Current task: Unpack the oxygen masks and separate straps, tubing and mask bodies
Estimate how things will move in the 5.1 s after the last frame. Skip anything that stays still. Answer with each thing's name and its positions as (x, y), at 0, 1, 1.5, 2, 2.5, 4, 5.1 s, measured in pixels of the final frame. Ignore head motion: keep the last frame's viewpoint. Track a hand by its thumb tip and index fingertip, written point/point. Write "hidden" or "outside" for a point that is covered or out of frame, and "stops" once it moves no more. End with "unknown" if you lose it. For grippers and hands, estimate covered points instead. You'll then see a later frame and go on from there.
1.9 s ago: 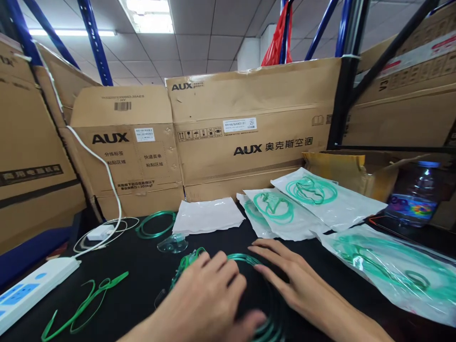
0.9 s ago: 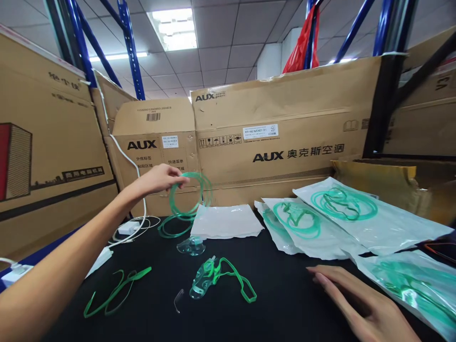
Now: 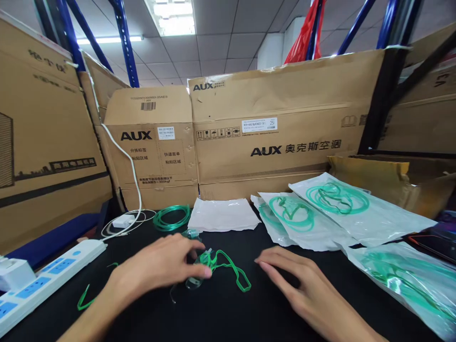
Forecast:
clear oxygen mask body: (199, 268) (231, 235) (235, 242) (238, 238) (236, 238) (250, 232) (260, 226)
green elastic strap: (230, 268) (227, 265) (228, 263) (222, 255) (228, 259) (225, 245) (224, 265)
left hand: (208, 263)/(206, 246) (226, 240)/(226, 242) (236, 258)/(230, 266) (217, 245)/(215, 252) (234, 250)/(233, 253) (225, 244)/(226, 259) (231, 262)/(229, 251)
right hand: (263, 263)/(256, 266) (233, 235)/(232, 232) (228, 246)/(234, 237) (233, 236)/(232, 237) (229, 239)/(228, 237) (248, 225)/(252, 235) (253, 222)/(256, 217)

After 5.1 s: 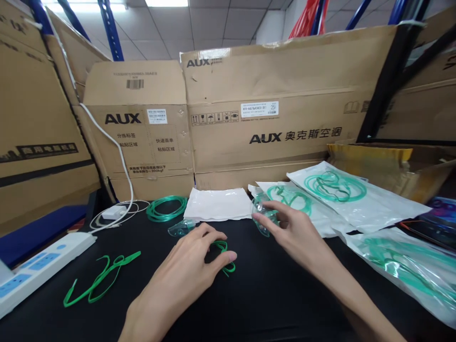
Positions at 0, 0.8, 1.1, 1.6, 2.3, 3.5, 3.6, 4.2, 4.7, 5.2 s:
clear oxygen mask body: (264, 215) (253, 222) (252, 223) (252, 224) (245, 233) (225, 231) (226, 231) (234, 231) stops
green elastic strap: (224, 256) (194, 241) (99, 254) (98, 265) (117, 261) (81, 281) stops
left hand: (231, 253)/(229, 242) (190, 224)/(192, 222) (109, 229)/(106, 227) (138, 282)/(142, 274) (143, 266)/(144, 275) (222, 223)/(230, 227) (222, 225)/(229, 226) (228, 226)/(226, 222) (228, 227)/(234, 234) (231, 229)/(236, 235)
right hand: (254, 211)/(256, 206) (244, 219)/(245, 213) (243, 220)/(242, 213) (241, 222)/(241, 213) (238, 235)/(234, 222) (229, 230)/(222, 218) (229, 231)/(222, 217) (232, 227)/(223, 212) stops

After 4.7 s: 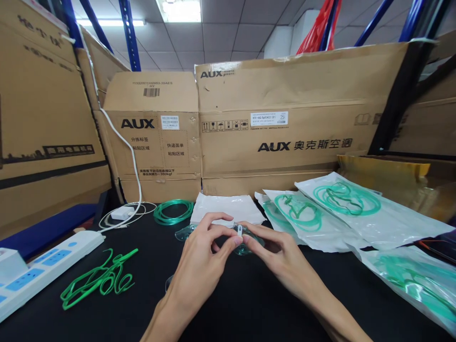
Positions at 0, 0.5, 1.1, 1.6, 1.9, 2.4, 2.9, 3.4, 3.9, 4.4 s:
clear oxygen mask body: (243, 239) (244, 241) (244, 247) (243, 239) (244, 238) (237, 259) (235, 259) (233, 255) (198, 225) (197, 230)
left hand: (238, 234)/(243, 242) (240, 237)/(246, 243) (241, 249)/(248, 232) (235, 243)/(238, 227) (238, 245)/(243, 229) (219, 224)/(216, 219) (192, 285)/(191, 276) (179, 269)/(186, 250) (191, 227)/(193, 225) (191, 234)/(193, 228)
right hand: (241, 236)/(232, 220) (242, 234)/(233, 222) (241, 232)/(236, 232) (240, 243)/(240, 228) (240, 237)/(239, 229) (235, 263)/(231, 248) (237, 268)/(229, 247) (235, 258)/(229, 241) (203, 226)/(199, 214) (206, 236)/(198, 224)

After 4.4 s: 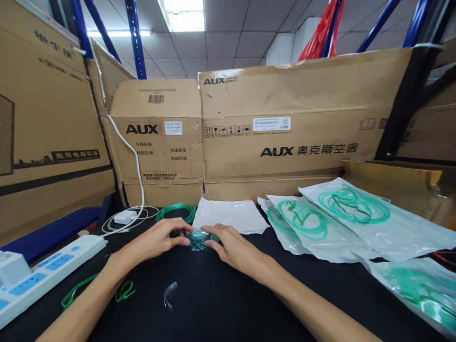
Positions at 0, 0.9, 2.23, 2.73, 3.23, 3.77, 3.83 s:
white and clear plastic pouch: (417, 289) (417, 289) hidden hidden (333, 212) (223, 203) (220, 202)
coiled green oxygen tubing: (423, 290) (423, 290) hidden hidden (337, 214) (228, 210) (226, 209)
clear oxygen mask body: (401, 279) (401, 279) hidden hidden hidden (208, 191) (205, 191)
green elastic strap: (422, 291) (422, 291) hidden hidden hidden (211, 196) (210, 199)
left hand: (192, 240)/(194, 234) (190, 237)/(197, 230) (185, 227)/(194, 227) (186, 225)/(193, 224) (191, 220)/(198, 216) (208, 193)/(214, 195) (202, 193)/(209, 194)

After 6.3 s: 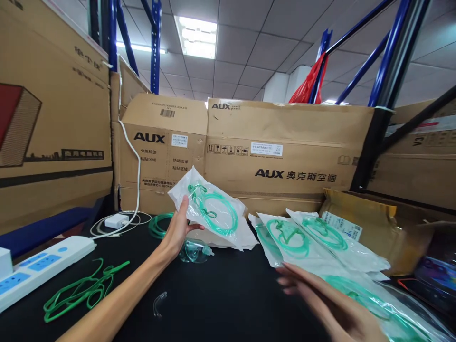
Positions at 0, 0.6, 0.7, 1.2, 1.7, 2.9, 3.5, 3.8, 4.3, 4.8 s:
white and clear plastic pouch: (212, 209) (215, 213) (216, 215) (201, 207) (223, 228) stops
coiled green oxygen tubing: (218, 213) (224, 220) (226, 222) (256, 224) (301, 213) (326, 215) (261, 324) (258, 310) (265, 306) (257, 307)
clear oxygen mask body: (197, 194) (203, 196) (205, 198) (207, 214) (247, 227) (262, 286) (206, 308) (209, 314) (215, 309) (211, 336)
green elastic strap: (203, 206) (205, 207) (206, 208) (211, 218) (242, 226) (241, 316) outside outside (193, 334) outside
packaged green oxygen mask set: (370, 306) (389, 323) stops
left hand: (190, 196)/(198, 196) (189, 196)/(204, 202) (190, 197)/(205, 204) (176, 202)/(184, 199) (202, 208)/(195, 195) (260, 230)/(263, 244) (220, 331)/(224, 301) (221, 338)/(222, 311) (246, 281)/(229, 328) (214, 315)/(208, 337)
right hand: (282, 271)/(270, 254) (248, 225)/(248, 224) (248, 224)/(246, 228) (269, 216)/(269, 224) (313, 212)/(305, 221) (362, 219)/(344, 227) (279, 293)/(277, 283) outside/(233, 321) (250, 320)/(239, 317) (231, 340)/outside

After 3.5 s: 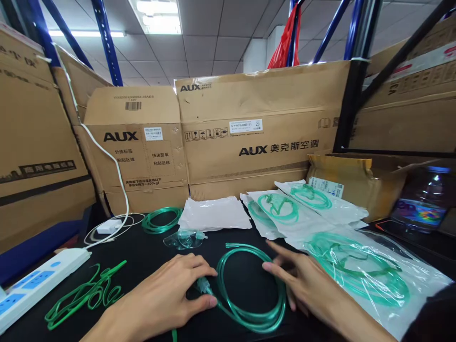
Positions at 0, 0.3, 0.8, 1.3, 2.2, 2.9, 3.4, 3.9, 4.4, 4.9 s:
coiled green oxygen tubing: (251, 287) (249, 276) (253, 271) (248, 274) (249, 272) (255, 273) (260, 279) (263, 252) (163, 203) (151, 220)
clear oxygen mask body: (202, 284) (206, 289) (206, 284) (208, 306) hidden (197, 252) stops
green elastic strap: (175, 333) (182, 331) (189, 308) (189, 334) hidden (212, 290) stops
left hand: (213, 301)/(217, 275) (216, 306)/(216, 284) (231, 254)/(219, 297) (207, 289)/(204, 308) unknown
right hand: (264, 257)/(264, 250) (229, 309)/(226, 290) (239, 286)/(229, 285) (224, 305)/(229, 308) (237, 291)/(238, 301) (254, 283)/(245, 283) unknown

